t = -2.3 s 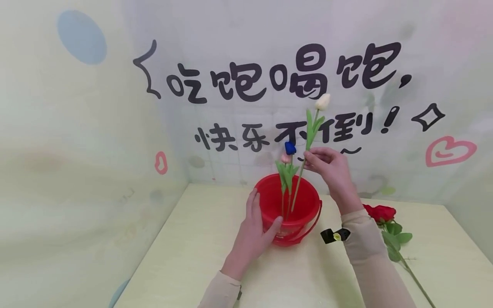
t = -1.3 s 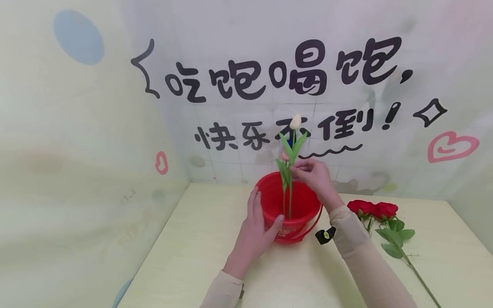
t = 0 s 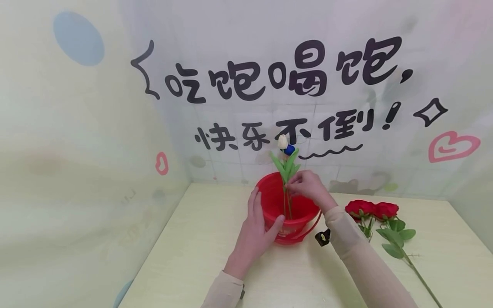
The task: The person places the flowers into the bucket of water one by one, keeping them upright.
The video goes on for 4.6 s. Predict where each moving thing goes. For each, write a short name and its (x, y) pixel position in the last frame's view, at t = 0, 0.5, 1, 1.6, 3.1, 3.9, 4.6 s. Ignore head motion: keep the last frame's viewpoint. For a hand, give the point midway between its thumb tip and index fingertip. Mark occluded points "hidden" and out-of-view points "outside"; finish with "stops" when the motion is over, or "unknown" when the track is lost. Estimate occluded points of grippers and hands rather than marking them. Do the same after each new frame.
white tulip: (286, 176) (283, 175) (282, 174) (278, 183) (274, 184) stops
red rose: (367, 231) (367, 231) (367, 231) (367, 231) (367, 231) (381, 239) (380, 232)
right hand: (279, 186) (279, 186) (279, 187) (285, 186) (362, 230) (364, 249) (360, 240)

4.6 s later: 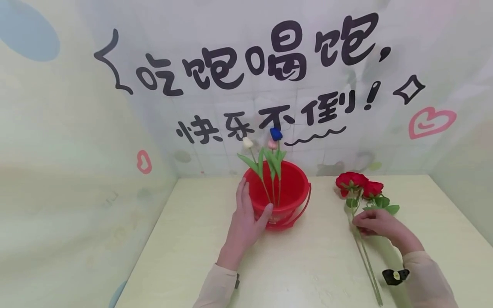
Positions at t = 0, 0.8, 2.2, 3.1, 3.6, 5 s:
red rose: (354, 219) (338, 172) (288, 127) (273, 162) (272, 167) (281, 167)
right hand: (347, 222) (330, 175) (283, 127) (265, 164) (265, 172) (274, 174)

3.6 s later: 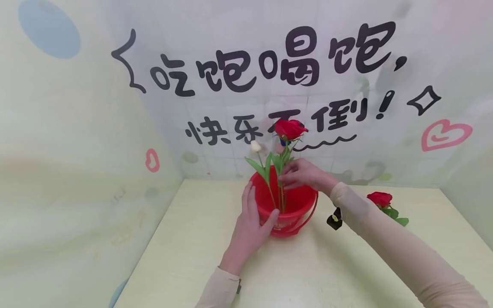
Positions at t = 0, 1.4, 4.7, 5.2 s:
red rose: (282, 173) (290, 174) (302, 178) (302, 178)
red rose: (394, 218) (394, 218) (395, 251) (390, 222)
right hand: (273, 177) (282, 180) (391, 250) (379, 218)

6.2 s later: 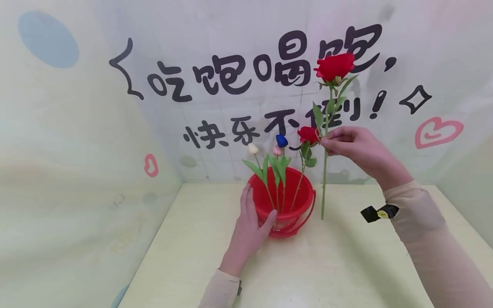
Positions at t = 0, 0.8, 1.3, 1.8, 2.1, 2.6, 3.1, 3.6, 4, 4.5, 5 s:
red rose: (327, 137) (306, 131) (298, 134) (289, 154) (287, 165) (288, 172) (288, 175) stops
right hand: (316, 143) (295, 132) (288, 136) (281, 157) (279, 168) (280, 178) (280, 184) (280, 183) (282, 183) (286, 182) unknown

